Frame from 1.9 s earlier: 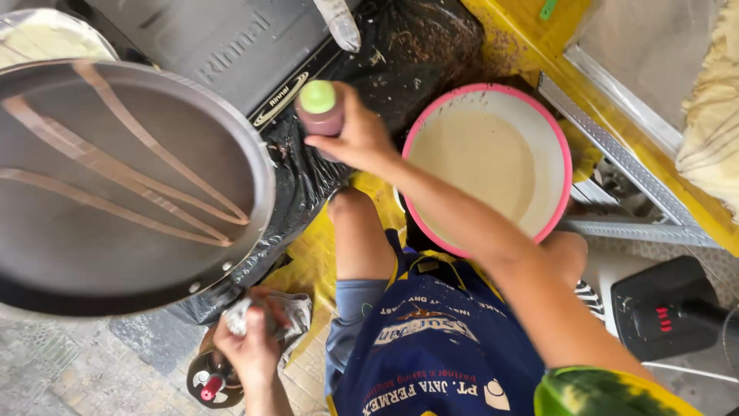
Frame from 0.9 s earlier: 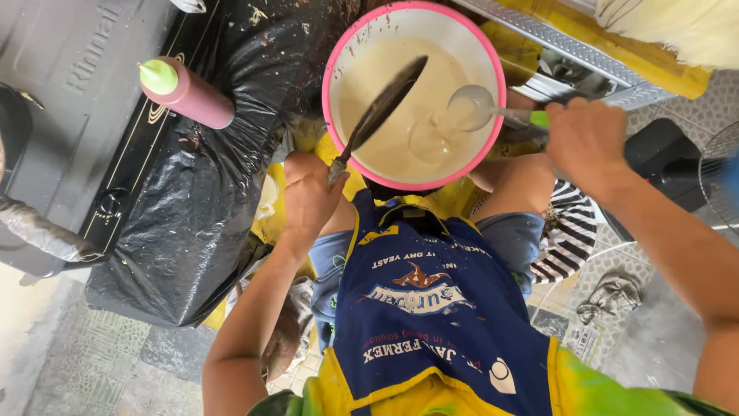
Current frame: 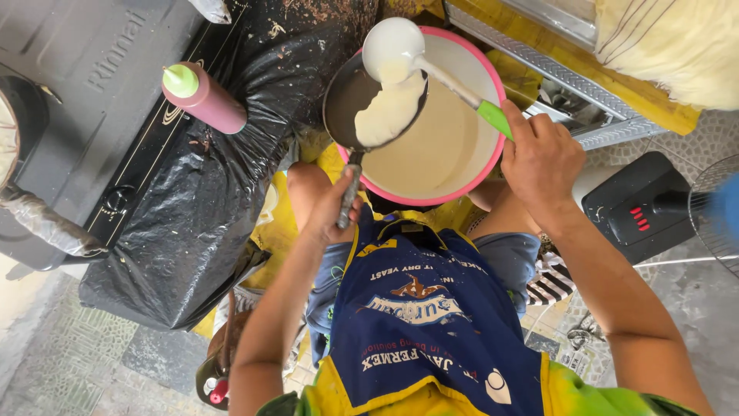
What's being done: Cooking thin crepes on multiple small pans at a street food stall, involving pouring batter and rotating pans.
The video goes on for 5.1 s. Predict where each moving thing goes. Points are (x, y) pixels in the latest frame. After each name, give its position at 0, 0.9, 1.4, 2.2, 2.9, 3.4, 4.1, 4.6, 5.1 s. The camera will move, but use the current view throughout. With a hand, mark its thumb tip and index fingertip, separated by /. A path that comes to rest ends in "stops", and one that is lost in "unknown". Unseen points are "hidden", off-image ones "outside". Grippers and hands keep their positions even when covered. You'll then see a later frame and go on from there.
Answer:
small black crepe pan with wrapped handle: (374, 102) (433, 126) (446, 120) (435, 127) (404, 115) (348, 98) outside hidden hidden
small black crepe pan with wrapped handle: (9, 156) (9, 156) (9, 156) (9, 156) (9, 156) outside outside outside outside
metal ladle with green handle: (448, 82) (467, 119) (497, 110) (474, 174) (479, 183) (484, 190) stops
left hand: (350, 169)/(364, 188) (399, 193)/(389, 204) (406, 199)/(401, 211) (353, 188)/(349, 174) (362, 191)/(359, 189) (271, 176)/(275, 178) (33, 199)/(59, 202) (222, 235)/(244, 239) (237, 219)/(275, 219)
right hand: (519, 131)/(504, 106) (509, 170)/(514, 144) (535, 171)/(545, 145) (502, 191)/(492, 180) (414, 185)/(422, 156) outside/(27, 230) (376, 76)/(335, 74) (678, 22)/outside (707, 3)/outside

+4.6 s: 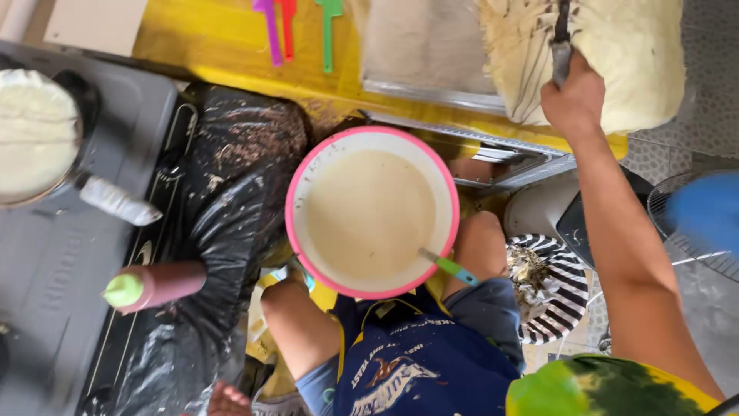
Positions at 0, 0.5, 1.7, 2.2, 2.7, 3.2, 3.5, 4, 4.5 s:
small black crepe pan with wrapped handle: (562, 17) outside outside (350, 264) (332, 257) (25, 412) (203, 285) (330, 231) (318, 234)
chocolate squeeze bottle with green cap: (158, 285) (158, 285) (160, 259) (391, 239) (426, 270) (171, 251) (164, 257) stops
metal ladle with green handle: (442, 262) (442, 262) (442, 262) (442, 262) (442, 262) (441, 249) (441, 241) (439, 224) (409, 241)
left hand: (202, 380)/(224, 379) (211, 363)/(250, 347) outside (356, 341)/(361, 356) (346, 340)/(352, 355) outside (273, 386)/(266, 390) (319, 313)/(306, 323) (311, 289)/(308, 316)
right hand: (551, 82)/(562, 54) (579, 43)/outside (150, 284)/(145, 235) (378, 280)/(381, 225) (388, 294)/(408, 245) (170, 285)/(150, 241) (343, 263)/(336, 238) (474, 219)/(474, 219) (483, 246)/(465, 219)

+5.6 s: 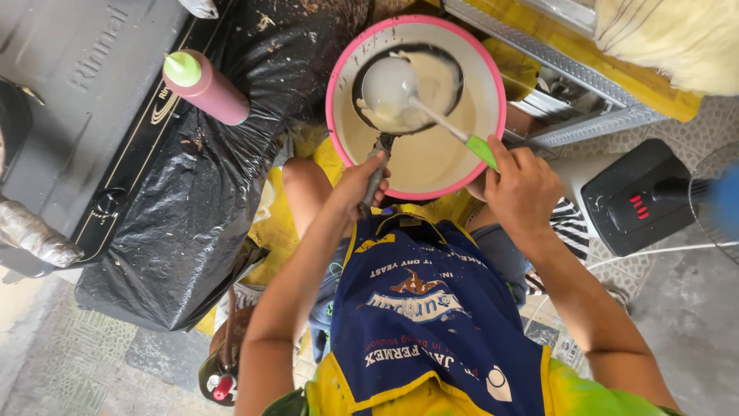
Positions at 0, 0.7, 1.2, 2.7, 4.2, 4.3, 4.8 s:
small black crepe pan with wrapped handle: (409, 89) (435, 115) (431, 107) (393, 86) outside stops
small black crepe pan with wrapped handle: (199, 8) (199, 8) (199, 8) (199, 8) outside outside outside
metal ladle with green handle: (445, 122) (486, 117) (465, 128) (474, 188) stops
left hand: (382, 155)/(387, 175) (397, 195)/(394, 208) (394, 190)/(391, 206) (360, 175)/(350, 180) (236, 28)/(288, 14) (271, 64)/(328, 58) (316, 132)/(342, 132)
right hand: (499, 166)/(492, 141) (534, 170)/(540, 146) (510, 174)/(519, 151) (316, 69)/(309, 40) (695, 14)/outside (691, 12)/outside outside

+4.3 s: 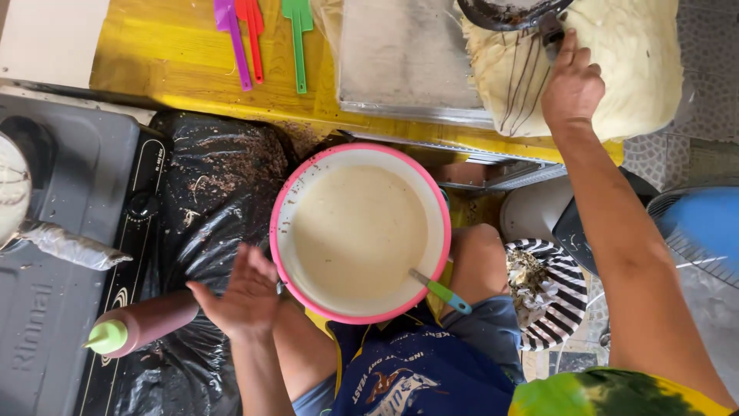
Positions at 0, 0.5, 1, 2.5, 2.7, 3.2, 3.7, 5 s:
small black crepe pan with wrapped handle: (512, 10) (504, 19) (465, 30) (364, 270) (357, 270) outside (286, 277) (294, 246)
chocolate squeeze bottle with green cap: (146, 321) (146, 321) (146, 321) (421, 303) (445, 334) (152, 302) (146, 310) (146, 310)
metal ladle with green handle: (434, 288) (434, 288) (434, 288) (434, 288) (431, 287) (424, 286) (418, 285) (361, 255)
left hand: (185, 286)/(242, 249) (258, 302)/(285, 290) (333, 297)/(327, 277) (364, 373)/(365, 375) (356, 376)/(358, 378) outside (308, 392)/(302, 399) (293, 329)/(311, 338)
right hand: (568, 75)/(579, 28) (583, 58)/(583, 13) (474, 57)/(477, 49) (390, 338)/(410, 287) (398, 349)/(417, 293) (161, 331)/(149, 275) (435, 285)/(442, 282) (436, 267)/(416, 258)

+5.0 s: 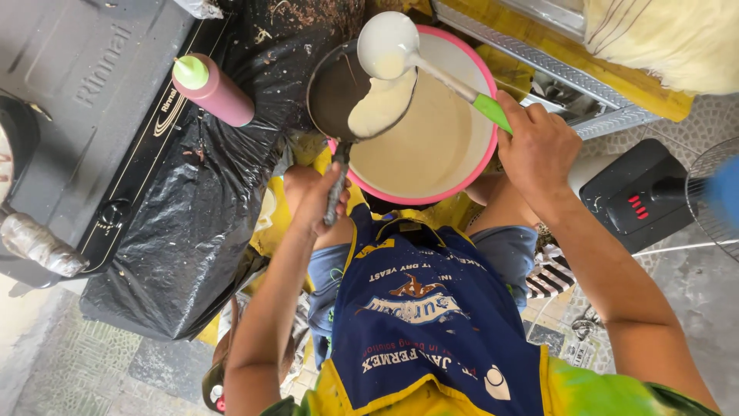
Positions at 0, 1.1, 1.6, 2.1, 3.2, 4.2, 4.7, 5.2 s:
small black crepe pan with wrapped handle: (9, 179) (9, 179) (9, 179) (9, 179) (9, 179) outside outside outside
small black crepe pan with wrapped handle: (360, 92) (435, 119) (433, 117) (427, 122) (401, 113) outside hidden hidden
metal ladle with green handle: (448, 81) (497, 106) (502, 115) (465, 173) hidden (469, 193) stops
left hand: (339, 165)/(350, 185) (398, 198)/(391, 211) (396, 193)/(391, 208) (349, 190)/(342, 179) (336, 190)/(332, 197) (40, 221)/(71, 220) (183, 273)/(237, 248) (226, 225)/(271, 219)
right hand: (508, 122)/(499, 98) (526, 163)/(537, 138) (530, 166)/(548, 143) (485, 194)/(479, 179) (148, 250)/(141, 238) (396, 113)/(347, 103) (638, 37)/(658, 15) (683, 13)/outside

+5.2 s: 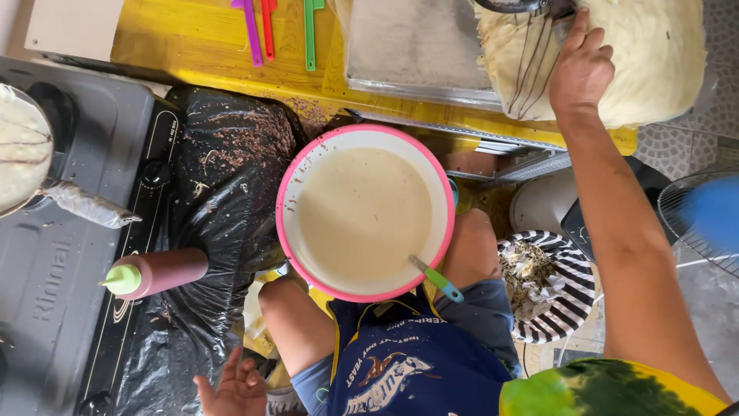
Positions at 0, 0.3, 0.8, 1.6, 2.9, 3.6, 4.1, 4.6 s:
small black crepe pan with wrapped handle: (514, 5) outside outside (121, 365) (302, 245) (255, 264) (325, 215) (327, 208)
chocolate squeeze bottle with green cap: (157, 272) (157, 272) (157, 272) (157, 257) (342, 223) (151, 245) stops
metal ladle with green handle: (431, 274) (431, 274) (431, 274) (431, 274) (431, 274) (425, 251) (420, 230) (378, 253)
left hand: (193, 375)/(239, 349) (225, 355)/(260, 340) (284, 333)/(281, 313) outside (297, 369)/(302, 373) (279, 388)/(272, 389) (306, 313)/(295, 314) (301, 291)/(299, 315)
right hand: (581, 52)/(590, 8) (593, 47)/outside (537, 43)/outside (158, 280)/(147, 220) (304, 244)/(316, 196) (358, 264)/(356, 238) (461, 219)/(463, 220) (468, 255)/(449, 229)

